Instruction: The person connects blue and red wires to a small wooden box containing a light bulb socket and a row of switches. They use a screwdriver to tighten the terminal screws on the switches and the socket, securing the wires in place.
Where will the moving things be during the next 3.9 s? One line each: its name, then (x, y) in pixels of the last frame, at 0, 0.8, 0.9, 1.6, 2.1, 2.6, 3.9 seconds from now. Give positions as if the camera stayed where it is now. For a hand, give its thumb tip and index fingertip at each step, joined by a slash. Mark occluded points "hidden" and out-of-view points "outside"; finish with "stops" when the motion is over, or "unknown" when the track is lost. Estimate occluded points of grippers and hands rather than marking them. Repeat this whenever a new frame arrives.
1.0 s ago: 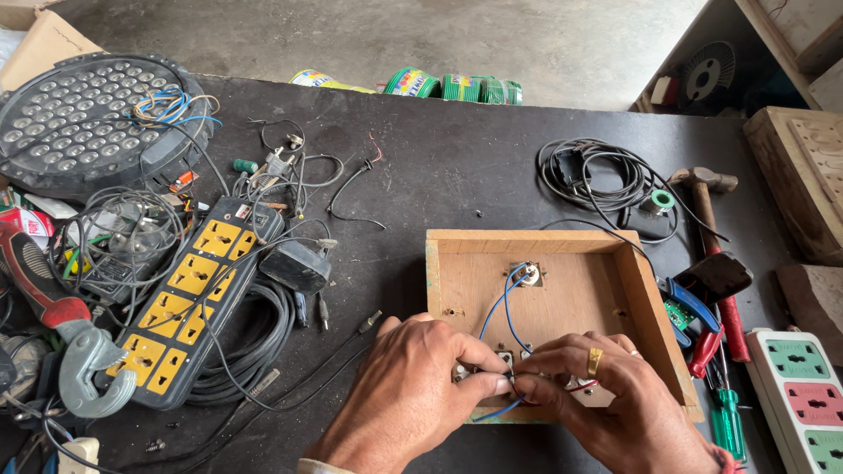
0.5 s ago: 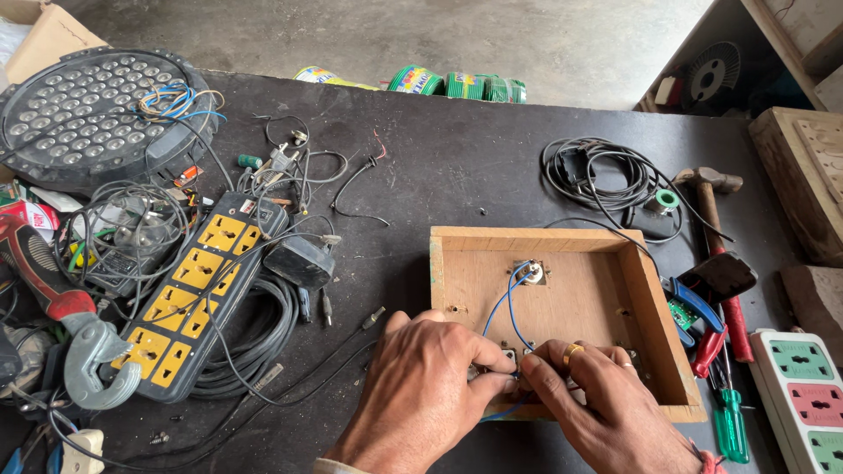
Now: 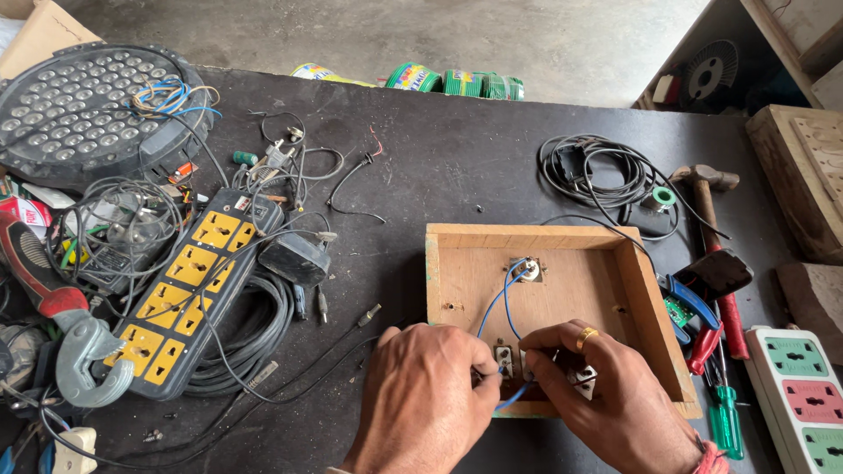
short blue wire: (514, 398) (517, 404) (519, 403) (521, 413) stops
right hand: (534, 367)/(528, 350) (534, 344)/(530, 331) (534, 348)/(534, 333) (514, 365)/(514, 347) (509, 363)/(512, 349) (507, 358)/(507, 350) (514, 366)/(510, 357)

